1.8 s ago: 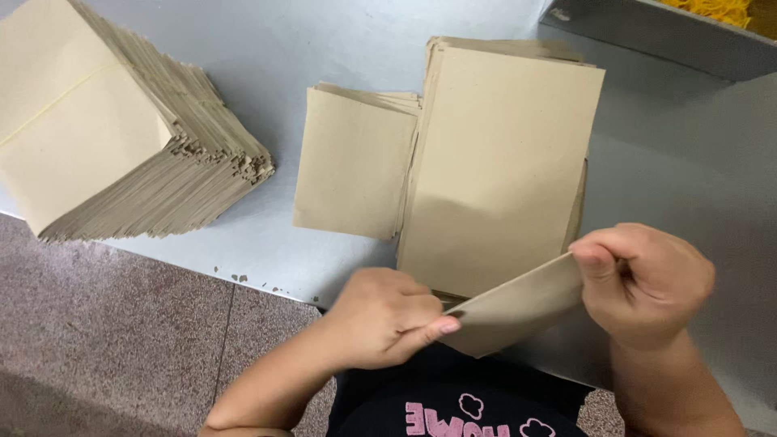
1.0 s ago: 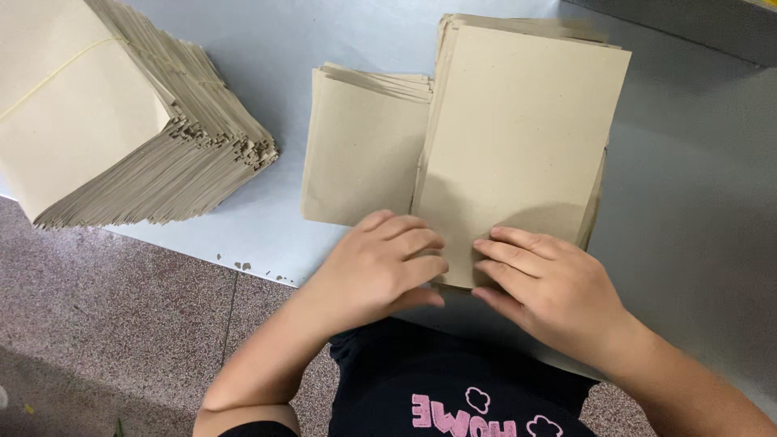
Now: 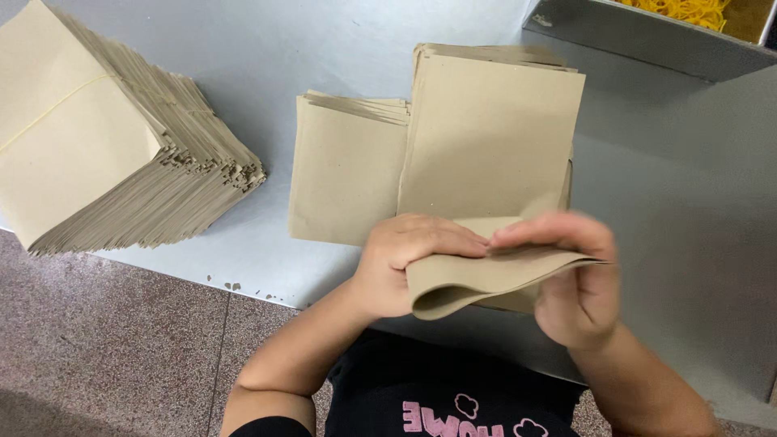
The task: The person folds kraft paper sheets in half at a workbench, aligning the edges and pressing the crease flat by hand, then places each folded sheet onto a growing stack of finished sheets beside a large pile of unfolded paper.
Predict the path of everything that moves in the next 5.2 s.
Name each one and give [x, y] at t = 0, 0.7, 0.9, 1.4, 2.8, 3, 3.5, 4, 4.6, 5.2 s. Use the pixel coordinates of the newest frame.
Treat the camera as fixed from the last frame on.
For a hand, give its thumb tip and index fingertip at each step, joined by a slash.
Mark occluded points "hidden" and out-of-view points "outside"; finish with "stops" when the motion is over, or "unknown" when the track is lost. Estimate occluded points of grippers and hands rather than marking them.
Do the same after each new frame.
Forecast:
kraft paper sheet: [492, 274] [480, 311] [523, 303] [349, 177] [341, 179] [341, 179] [341, 179] [341, 179] hidden hidden
kraft paper sheet: [489, 176] [489, 176] [489, 176] [489, 176] [493, 165] [461, 183] [491, 259] [473, 286] [364, 172] [337, 176]
left hand: [471, 290]/[478, 253] [485, 314]/[489, 305] [449, 322]/[423, 329] [297, 211]/[281, 235] [433, 258]/[415, 221] [433, 277]/[425, 215] [469, 271]/[464, 237] [470, 295]/[467, 282] [294, 213]/[304, 223] [416, 293]/[418, 262]
right hand: [557, 263]/[543, 219] [487, 287]/[504, 279] [586, 223]/[594, 239] [456, 301]/[457, 261] [492, 264]/[481, 250] [518, 293]/[503, 285] [554, 252]/[541, 238] [483, 265]/[494, 249] [514, 234]/[535, 199] [470, 301]/[469, 266]

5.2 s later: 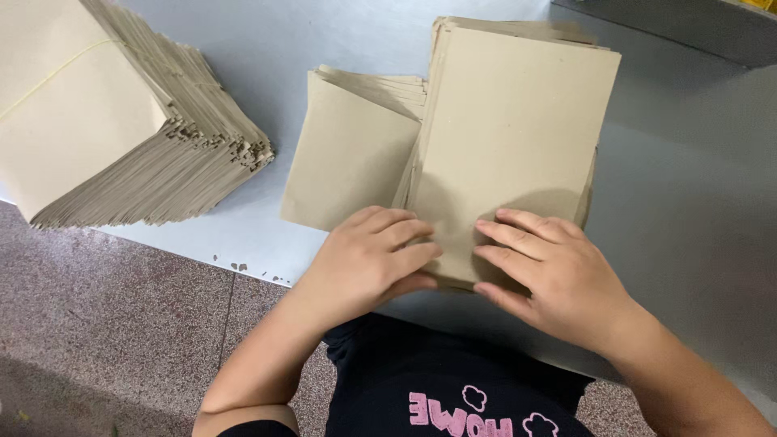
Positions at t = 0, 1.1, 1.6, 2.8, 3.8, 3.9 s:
kraft paper sheet: [510, 161] [510, 161] [510, 161] [452, 189] [274, 141] [277, 138]
kraft paper sheet: hidden hidden hidden hidden [588, 122] [520, 133]
left hand: [426, 281]/[428, 249] [414, 280]/[424, 256] [407, 278]/[415, 270] [470, 309]/[471, 220] [234, 179]/[220, 146] [241, 180]/[225, 149]
right hand: [480, 291]/[480, 255] [479, 290]/[473, 254] [479, 289]/[474, 253] [524, 306]/[513, 292] [577, 248]/[558, 234] [488, 255]/[469, 229]

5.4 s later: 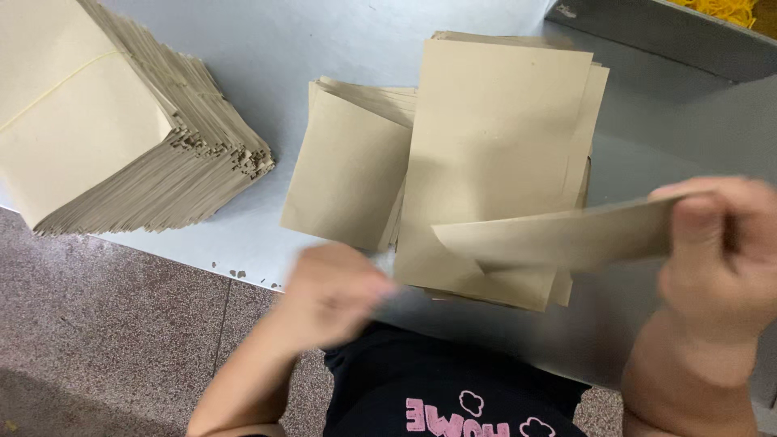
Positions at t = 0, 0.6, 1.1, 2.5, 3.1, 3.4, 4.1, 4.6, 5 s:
kraft paper sheet: [571, 237] [334, 172] [334, 172] [334, 172] [334, 172] [334, 172] [334, 172] hidden hidden
kraft paper sheet: [495, 172] [495, 172] [495, 172] [502, 166] [523, 242] [490, 247] [454, 221] [360, 162] [360, 162]
left hand: [390, 292]/[393, 290] [301, 194]/[258, 146] [423, 288]/[444, 256] [428, 268]/[437, 250] [472, 263]/[474, 226] [441, 252]/[436, 225] [361, 263]/[375, 266] [384, 234]/[378, 192] [409, 286]/[438, 259]
right hand: [665, 193]/[662, 201] [457, 310]/[466, 242] [474, 299]/[478, 245] [465, 294]/[473, 252] [571, 236]/[604, 171] [538, 245]/[522, 230] [619, 223]/[636, 224] [468, 300]/[469, 251] [475, 300]/[469, 250]

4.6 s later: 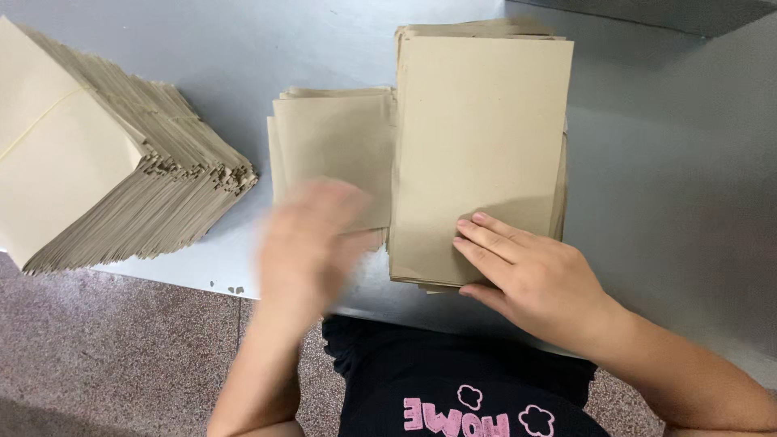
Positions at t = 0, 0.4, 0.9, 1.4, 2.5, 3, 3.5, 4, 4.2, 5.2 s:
kraft paper sheet: [480, 161] [480, 161] [480, 161] [480, 161] [480, 161] [480, 161] [484, 159] [435, 190] [460, 237] [394, 209]
left hand: [373, 234]/[361, 194] [405, 283]/[430, 253] [391, 279]/[396, 266] [412, 282]/[407, 263] [418, 292]/[421, 257] [408, 289]/[416, 260] [402, 274]/[401, 264] [441, 288]/[391, 159] [450, 248]/[436, 195] [372, 200]/[365, 177]
right hand: [466, 290]/[461, 242] [473, 290]/[461, 240] [474, 290]/[460, 245] [461, 281]/[462, 249] [465, 290]/[461, 262] [490, 289]/[464, 258] [490, 296]/[474, 266] [517, 289]/[522, 275] [523, 260]/[532, 257] [668, 186]/[669, 201]

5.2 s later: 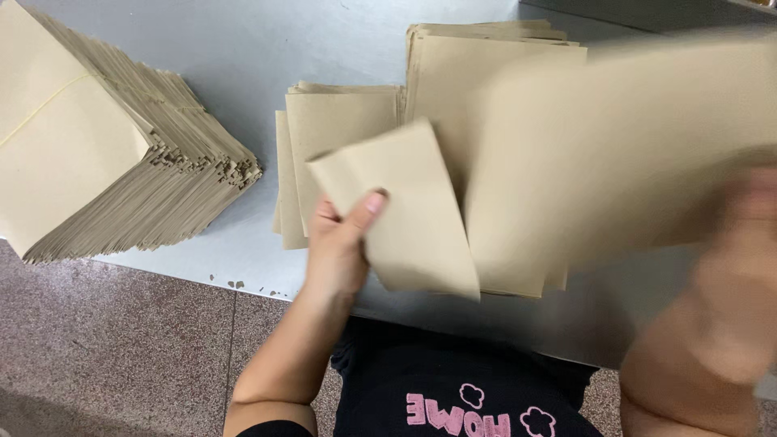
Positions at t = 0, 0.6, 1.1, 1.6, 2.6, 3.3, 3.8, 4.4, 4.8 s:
kraft paper sheet: [401, 209] [407, 175] [485, 235] [485, 235] [485, 235] [480, 248] [537, 202] [493, 157] [496, 156]
kraft paper sheet: [619, 152] [715, 71] [417, 193] [494, 207] [594, 280] [334, 173] stops
left hand: [377, 198]/[370, 175] [350, 182]/[323, 146] [435, 304]/[412, 202] [473, 226]/[475, 194] [489, 312]/[444, 317] [287, 192]/[264, 154] [408, 291]/[446, 240] [452, 292]/[475, 245] [414, 279]/[438, 252]
right hand: [675, 195]/[675, 210] [681, 204]/[683, 200] [513, 282]/[509, 277] [560, 196]/[573, 138] [700, 217]/[681, 226] [481, 319]/[469, 248] [583, 207]/[559, 215] [488, 288]/[486, 239] [494, 295]/[493, 245]

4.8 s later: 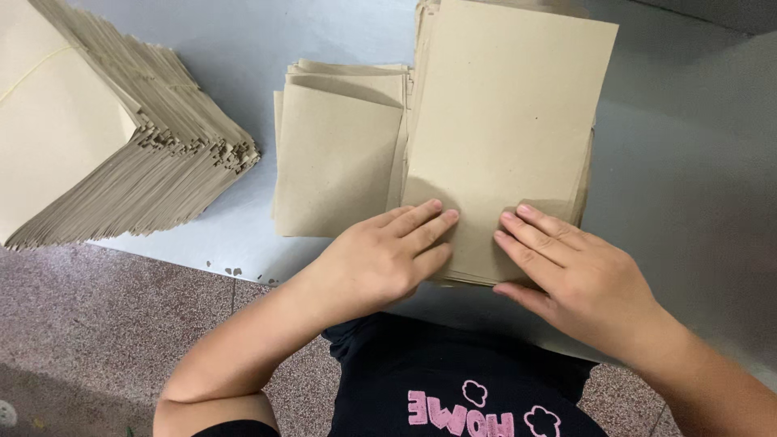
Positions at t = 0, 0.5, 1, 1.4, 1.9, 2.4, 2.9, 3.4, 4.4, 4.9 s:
kraft paper sheet: [507, 143] [507, 143] [507, 143] [500, 155] [512, 225] [504, 231] [488, 240] [543, 299] [329, 170] [329, 170]
left hand: [415, 270]/[442, 243] [428, 267]/[436, 240] [426, 251]/[440, 233] [434, 274]/[450, 258] [472, 284]/[446, 173] [483, 242]/[464, 193] [437, 233]/[436, 219] [466, 321]/[403, 320] [426, 280]/[444, 249] [427, 274]/[433, 258]
right hand: [498, 288]/[499, 237] [500, 284]/[501, 236] [499, 288]/[498, 232] [499, 293]/[502, 238] [568, 275]/[588, 223] [533, 225]/[539, 190] [570, 219]/[565, 194] [582, 233]/[615, 239] [481, 288]/[473, 244] [481, 282]/[469, 248]

